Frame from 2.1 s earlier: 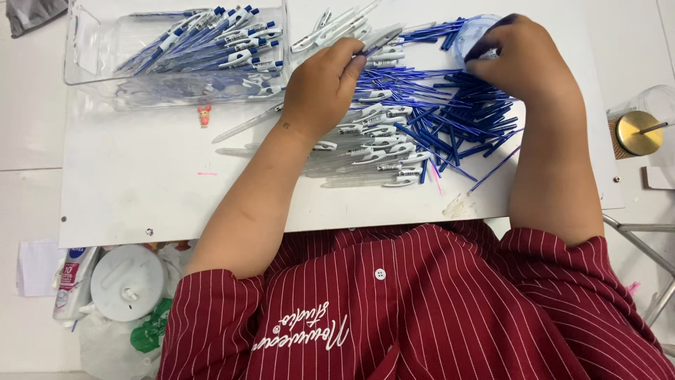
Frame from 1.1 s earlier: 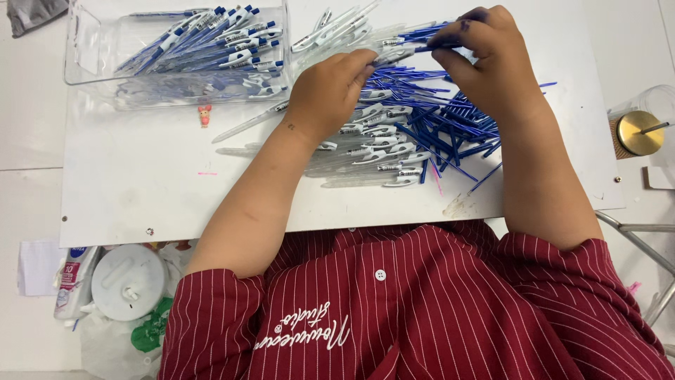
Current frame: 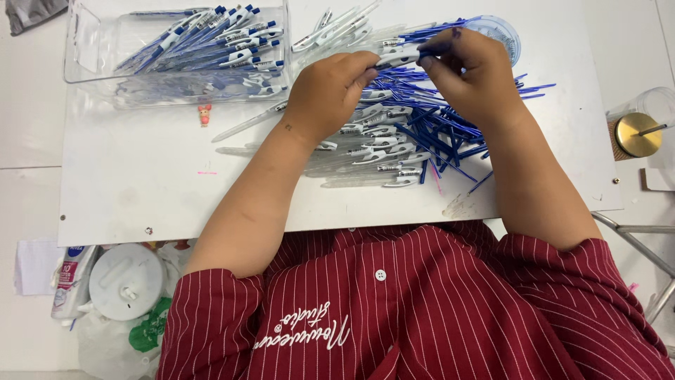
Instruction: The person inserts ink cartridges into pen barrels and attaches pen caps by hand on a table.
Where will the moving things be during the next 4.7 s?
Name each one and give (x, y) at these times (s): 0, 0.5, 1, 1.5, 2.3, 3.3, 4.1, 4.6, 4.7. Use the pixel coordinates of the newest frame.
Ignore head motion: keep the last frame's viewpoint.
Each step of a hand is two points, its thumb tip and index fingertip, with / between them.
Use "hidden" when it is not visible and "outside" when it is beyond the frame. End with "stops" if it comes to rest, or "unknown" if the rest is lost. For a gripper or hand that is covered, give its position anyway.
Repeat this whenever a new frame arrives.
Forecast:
clear pen barrel with white clip: hidden hidden hidden hidden (370, 87) (378, 57) (388, 61) (379, 52) (378, 52)
left hand: (374, 73)/(379, 61) (373, 76)/(379, 68) (370, 69)/(376, 55) (255, 18)/outside (344, 93)/(351, 98) (355, 71)/(365, 67) (360, 79)/(377, 66) (368, 71)/(367, 55) (367, 70)/(364, 54)
right hand: (424, 59)/(424, 50) (424, 62)/(419, 62) (423, 59)/(417, 36) outside (459, 50)/(468, 34) (474, 23)/(464, 16) (423, 56)/(418, 45) (418, 79)/(419, 68) (421, 75)/(420, 66)

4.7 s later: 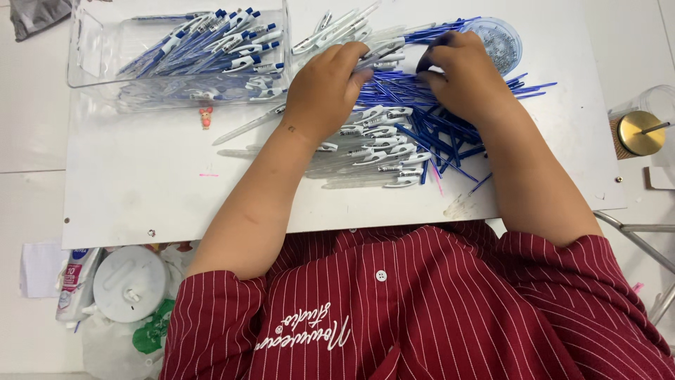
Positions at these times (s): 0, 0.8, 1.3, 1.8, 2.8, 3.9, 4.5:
clear pen barrel with white clip: (378, 53) (371, 50) (370, 48) (380, 67) (381, 69) (389, 75) (389, 76)
blue ink cartridge: hidden (471, 20) (474, 19) (430, 53) hidden hidden hidden
dark blue pen cap plunger: hidden hidden hidden hidden (430, 110) (420, 74) (422, 76)
left hand: (367, 71)/(364, 55) (359, 66)/(360, 58) (357, 64)/(358, 59) (369, 79)/(372, 68) (370, 82)/(372, 70) (374, 84)/(379, 72) (376, 89)/(382, 78)
right hand: (422, 75)/(420, 66) (484, 22)/(477, 19) (510, 14)/(502, 23) (438, 52)/(436, 41) (432, 124)/(428, 109) (420, 74)/(420, 63) (419, 69)/(425, 67)

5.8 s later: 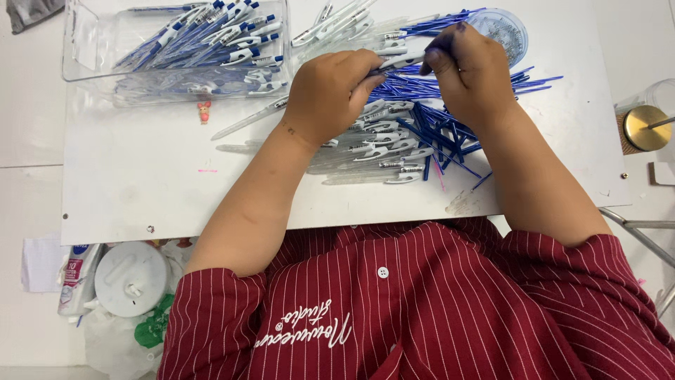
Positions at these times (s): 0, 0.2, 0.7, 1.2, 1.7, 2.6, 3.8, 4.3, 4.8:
clear pen barrel with white clip: hidden hidden hidden hidden hidden (374, 80) (377, 70) (371, 68) (360, 56)
left hand: (381, 77)/(381, 68) (381, 77)/(380, 71) (379, 73)/(380, 65) (261, 16)/outside (371, 107)/(366, 107) (382, 80)/(371, 76) (377, 81)/(376, 66) (373, 77)/(371, 62) (357, 61)/(359, 50)
right hand: (434, 51)/(433, 55) (433, 50)/(432, 62) (434, 40)/(428, 62) outside outside/(502, 7) (502, 0)/(501, 0) (408, 68)/(413, 55) (418, 89)/(421, 74) (428, 56)/(429, 53)

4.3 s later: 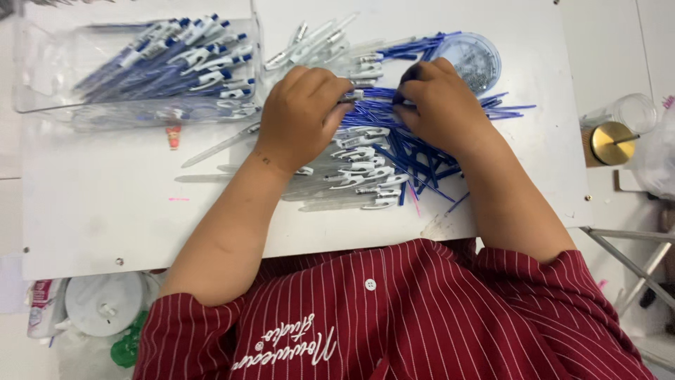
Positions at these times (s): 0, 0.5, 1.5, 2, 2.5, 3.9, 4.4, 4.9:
clear pen barrel with white clip: (348, 96) (336, 85) (356, 101) (353, 110) (354, 104) (414, 165) (428, 173) (448, 135)
blue ink cartridge: hidden (384, 83) (370, 96) hidden hidden hidden hidden hidden
left hand: (350, 104)/(347, 92) (333, 89)/(335, 81) (350, 101)/(356, 93) (352, 118)/(357, 107) (351, 108)/(353, 101) (413, 171)/(419, 164) (435, 172)/(427, 174) (441, 136)/(448, 129)
right hand: (396, 111)/(400, 95) (405, 83)/(406, 79) (371, 121)/(371, 90) (435, 60)/(437, 34) outside (513, 135)/(512, 128) (494, 141)/(500, 128) (521, 130)/(522, 121)

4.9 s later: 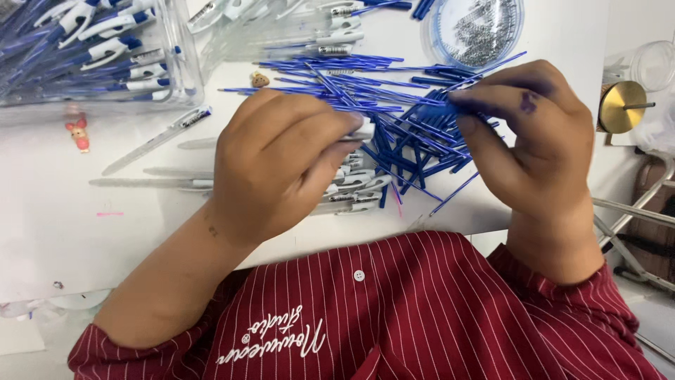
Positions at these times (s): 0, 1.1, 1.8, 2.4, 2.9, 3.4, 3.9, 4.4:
clear pen barrel with white clip: (359, 130) (319, 101) (315, 91) (321, 100) hidden hidden hidden hidden
dark blue pen cap plunger: (443, 101) (345, 94) (351, 82) (359, 90) hidden hidden hidden hidden
left hand: (353, 130)/(354, 124) (313, 101)/(308, 92) (303, 102)/(297, 89) (306, 106)/(306, 93) (56, 33)/outside (300, 112)/(298, 93) (305, 120)/(300, 108) (289, 97)/(292, 96)
right hand: (465, 107)/(462, 96) (346, 82)/(349, 94) (352, 69)/(355, 91) (358, 68)/(371, 114) outside (396, 38)/(400, 17) (396, 36)/(400, 19) (377, 45)/(376, 28)

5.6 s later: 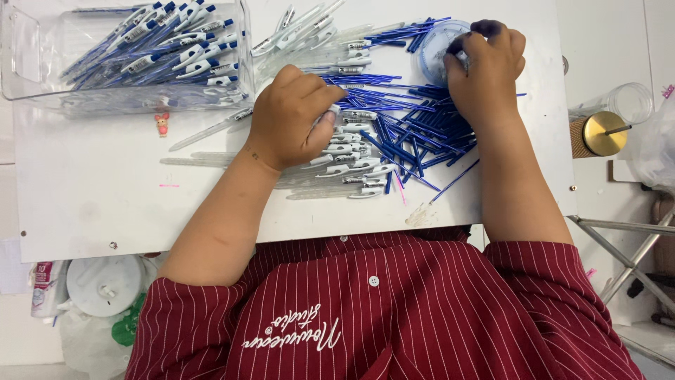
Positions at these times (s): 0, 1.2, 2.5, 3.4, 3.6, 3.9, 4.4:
clear pen barrel with white clip: (333, 109) (338, 94) (356, 117) (343, 97) (339, 87) (346, 93) (351, 96)
blue ink cartridge: hidden hidden hidden (400, 82) (404, 71) (378, 91) (370, 97)
left hand: (328, 114)/(341, 95) (334, 102)/(341, 88) (355, 112)/(361, 107) (333, 100)/(347, 94) (324, 100)/(344, 84) (331, 101)/(350, 84) (338, 103)/(358, 92)
right hand: (451, 59)/(455, 48) (458, 49)/(454, 42) (376, 120)/(366, 118) (402, 90)/(407, 82) (420, 74)/(416, 67) (394, 91)/(391, 88) (380, 101)/(382, 97)

